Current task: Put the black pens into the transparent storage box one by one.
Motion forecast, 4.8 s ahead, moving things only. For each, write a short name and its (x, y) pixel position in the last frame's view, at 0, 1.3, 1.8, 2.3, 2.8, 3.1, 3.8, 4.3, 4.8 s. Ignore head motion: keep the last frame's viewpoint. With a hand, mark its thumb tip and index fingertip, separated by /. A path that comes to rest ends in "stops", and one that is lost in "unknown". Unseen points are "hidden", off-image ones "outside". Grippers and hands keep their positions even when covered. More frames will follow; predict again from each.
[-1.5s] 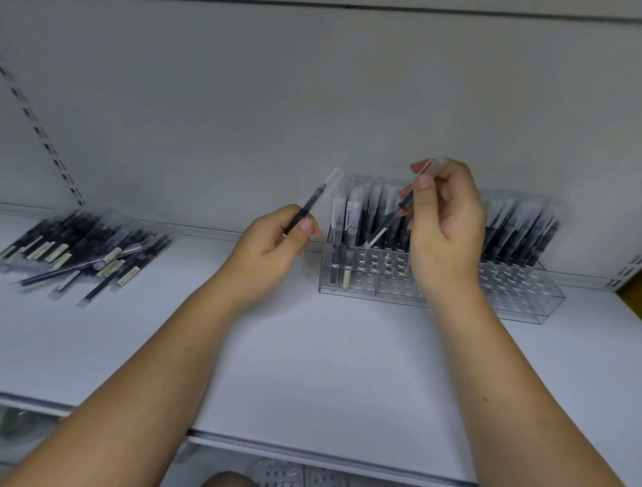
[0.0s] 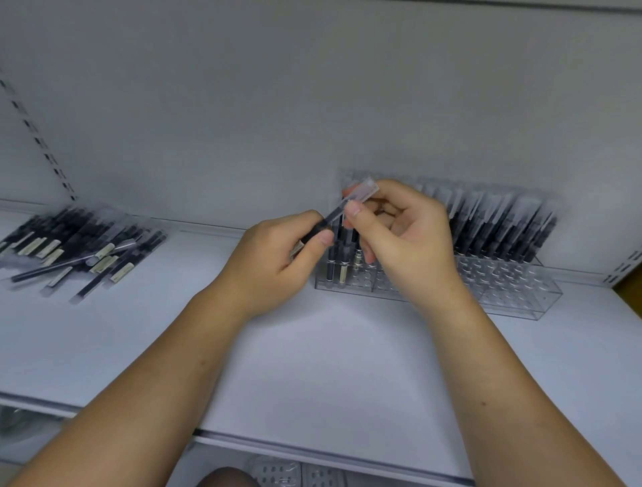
black pen with clear cap: (327, 220) (364, 230) hidden hidden hidden hidden hidden hidden hidden
black pen with clear cap: hidden hidden hidden hidden hidden hidden hidden (200, 207) (375, 205)
black pen with clear cap: hidden hidden hidden hidden hidden hidden hidden (217, 151) (376, 173)
black pen with clear cap: hidden hidden hidden hidden hidden hidden hidden (188, 146) (352, 175)
black pen with clear cap: hidden hidden hidden hidden hidden hidden (84, 226) (175, 269) (320, 257)
left hand: (324, 231)/(320, 245) (333, 239)/(315, 190) (312, 212)/(294, 174) (140, 268)/(104, 226) (138, 261)/(111, 245) (122, 257)/(117, 252) (83, 231)/(78, 235) (223, 190)/(215, 207) (376, 209)/(378, 219)
right hand: (352, 206)/(349, 199) (361, 215)/(367, 220) (384, 179)/(390, 165) (143, 233)/(156, 214) (139, 251)/(139, 245) (155, 267)/(154, 271) (205, 270)/(194, 283) (292, 197)/(277, 203) (387, 178)/(386, 186)

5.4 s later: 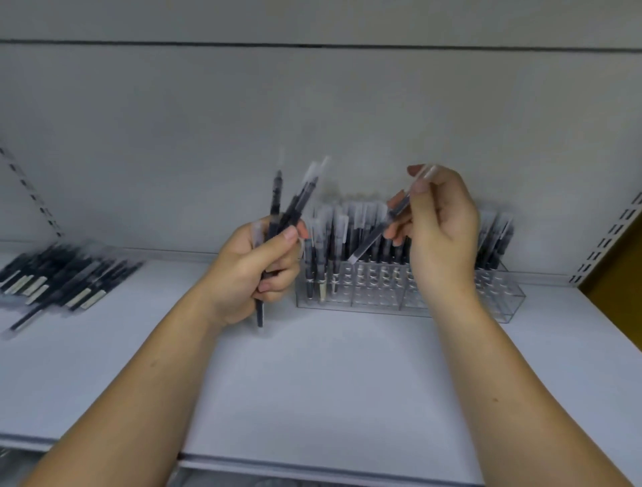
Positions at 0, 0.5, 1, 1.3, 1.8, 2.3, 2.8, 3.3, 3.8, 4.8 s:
black pen with clear cap: (391, 215) (349, 242) (332, 263) stops
black pen with clear cap: (299, 204) (281, 203) (283, 204) (302, 214) (325, 236) (386, 213) (362, 230) (348, 248) hidden hidden
black pen with clear cap: (291, 209) (275, 213) (277, 215) (292, 220) (312, 237) (313, 240) (312, 236) (307, 232) (322, 239) (357, 243)
black pen with clear cap: (275, 206) (260, 211) (256, 217) (271, 217) (295, 233) (300, 234) (297, 230) (289, 226) (305, 232) (283, 221)
black pen with clear cap: (259, 278) (256, 281) (258, 282) (260, 287) (268, 297) (269, 296) (269, 295) (267, 292) (276, 295) (265, 281)
left hand: (295, 231)/(303, 239) (276, 223)/(292, 227) (279, 226)/(294, 229) (290, 238)/(310, 243) (311, 257)/(332, 263) (309, 252)/(330, 265) (305, 249)/(326, 262) (299, 243)/(324, 258) (312, 251)/(339, 262) (294, 233)/(296, 256)
right hand: (419, 181)/(411, 182) (364, 216)/(360, 207) (335, 235)/(336, 229) (337, 236)/(343, 229) (338, 229)/(341, 228) (418, 198)/(411, 199) (366, 220)/(364, 216) (346, 242)/(349, 245) (342, 230)/(337, 224) (364, 222)/(370, 221)

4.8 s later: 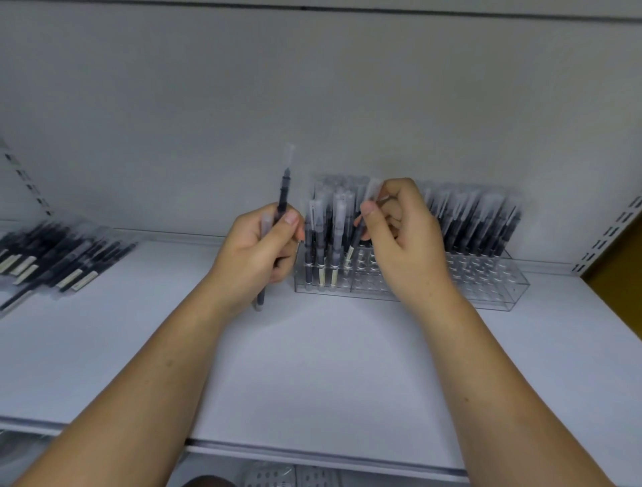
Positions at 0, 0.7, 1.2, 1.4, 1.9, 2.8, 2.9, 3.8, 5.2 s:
black pen with clear cap: (282, 201) (304, 210) (317, 222) (322, 224) (371, 207) (348, 245) (349, 244) hidden (352, 241)
black pen with clear cap: (263, 263) (268, 269) (271, 273) (274, 275) (272, 273) (278, 251) (277, 256) (315, 242) (367, 228)
left hand: (293, 213)/(295, 238) (304, 222)/(325, 239) (314, 231)/(338, 249) (316, 232)/(338, 259) (302, 222)/(334, 247) (287, 203)/(307, 220) (285, 203)/(305, 221) (299, 211)/(313, 207) (324, 244)/(302, 191)
right hand: (367, 204)/(373, 202) (351, 218)/(354, 219) (366, 202)/(362, 195) (344, 216)/(343, 206) (399, 183)/(399, 191) (348, 233)/(352, 231) (348, 229)/(354, 224) (314, 250)/(318, 255) (365, 236)/(367, 239)

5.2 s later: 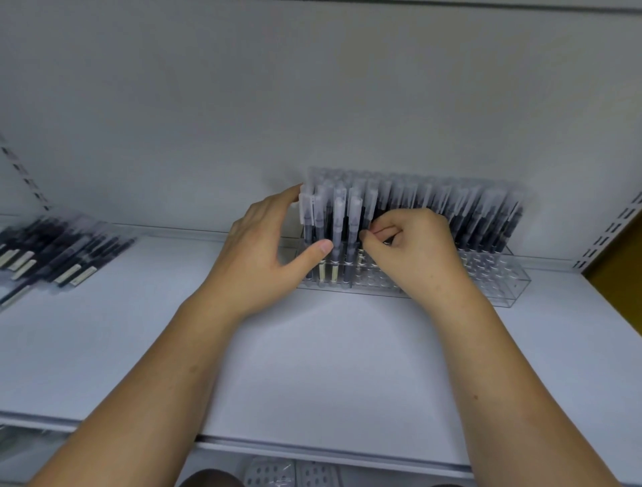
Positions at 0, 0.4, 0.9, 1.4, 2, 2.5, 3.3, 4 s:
black pen with clear cap: hidden hidden hidden hidden hidden hidden (296, 207) (394, 194)
black pen with clear cap: hidden hidden hidden hidden hidden (111, 268) (251, 197) (327, 169)
left hand: (324, 239)/(302, 186) (317, 226)/(292, 176) (143, 236)/(109, 178) (83, 283)/(42, 250) (86, 274)/(67, 273) (87, 269)/(88, 255) (269, 236)/(278, 253) (344, 204)/(360, 203)
right hand: (366, 232)/(368, 235) (389, 198)/(398, 188) (180, 220)/(197, 187) (58, 265)/(73, 238) (94, 259)/(98, 251) (107, 246)/(106, 254) (287, 218)/(288, 235) (399, 182)/(393, 181)

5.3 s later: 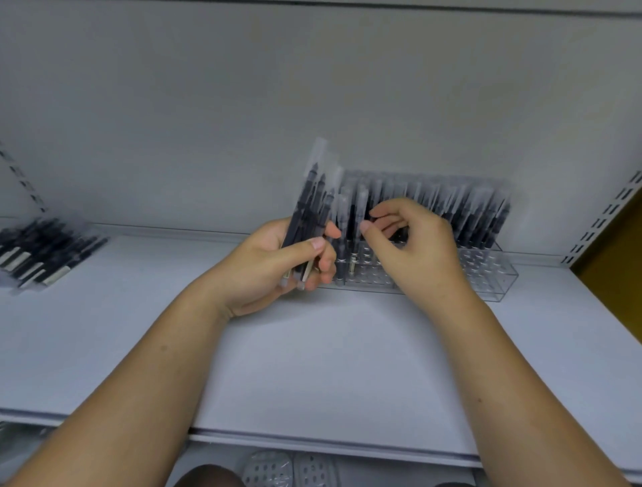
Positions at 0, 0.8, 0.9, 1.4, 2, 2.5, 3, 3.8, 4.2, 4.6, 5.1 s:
black pen with clear cap: (321, 221) (349, 225) (351, 224) (394, 211) (356, 239) stops
black pen with clear cap: hidden hidden hidden (329, 201) (333, 202) (345, 211) (369, 215) (376, 217) (371, 225) hidden hidden
black pen with clear cap: hidden hidden hidden (319, 201) (320, 200) (332, 211) (339, 218) (331, 209) (332, 210) (340, 217) (368, 217)
black pen with clear cap: (302, 206) (317, 215) (317, 214) (298, 198) (304, 195) (310, 202) (319, 208) (317, 202) (318, 203) (325, 212) (331, 215)
left hand: (322, 243)/(336, 240) (341, 252)/(357, 251) (341, 252)/(355, 249) (315, 227)/(328, 238) (315, 222)/(334, 232) (328, 232)/(346, 237) (330, 238)/(345, 254) (323, 228)/(346, 234) (323, 228)/(347, 236) (329, 235)/(350, 241) (333, 240)/(355, 245)
right hand: (365, 224)/(370, 218) (357, 220)/(361, 227) (357, 218)/(362, 228) (405, 198)/(406, 203) (354, 238)/(359, 236) (373, 216)/(368, 207) (384, 202)/(387, 211) (380, 208)/(384, 203) (371, 219)/(378, 212) (369, 215)/(368, 213) (382, 205)/(380, 209)

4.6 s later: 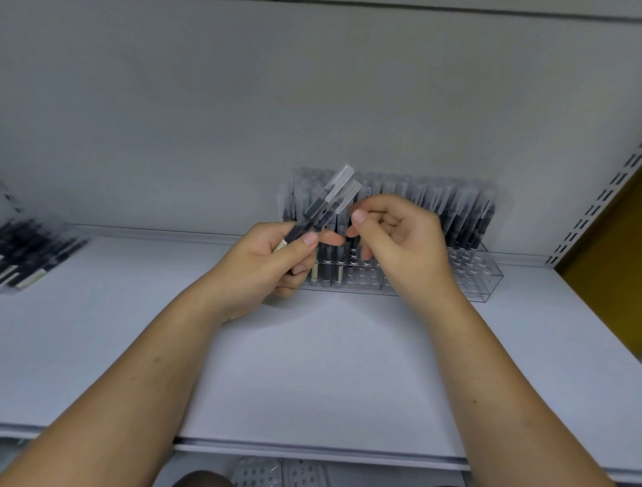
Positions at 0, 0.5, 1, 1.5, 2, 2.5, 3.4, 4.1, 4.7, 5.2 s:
black pen with clear cap: (325, 218) (353, 218) (394, 209) (366, 226) hidden hidden hidden hidden hidden hidden
black pen with clear cap: (317, 212) (321, 219) (318, 212) (319, 211) (326, 225) (335, 231) (379, 217) (359, 240) stops
black pen with clear cap: (310, 213) (316, 216) (311, 211) (312, 211) (310, 210) (317, 215) (319, 218) (322, 219) (327, 224) (398, 211)
left hand: (313, 236)/(336, 242) (318, 241)/(340, 247) (313, 237)/(336, 246) (314, 235)/(336, 246) (313, 236)/(325, 253) (316, 242)/(339, 247) (304, 224)/(322, 241) (307, 226)/(323, 243) (313, 238)/(323, 243) (333, 260)/(337, 244)
right hand: (355, 216)/(353, 214) (368, 206)/(365, 210) (418, 186)/(414, 186) (365, 214)/(366, 217) (377, 207)/(380, 201) (355, 216)/(354, 211) (401, 186)/(400, 183) (361, 213)/(362, 215) (361, 224)/(360, 210) (423, 185)/(417, 186)

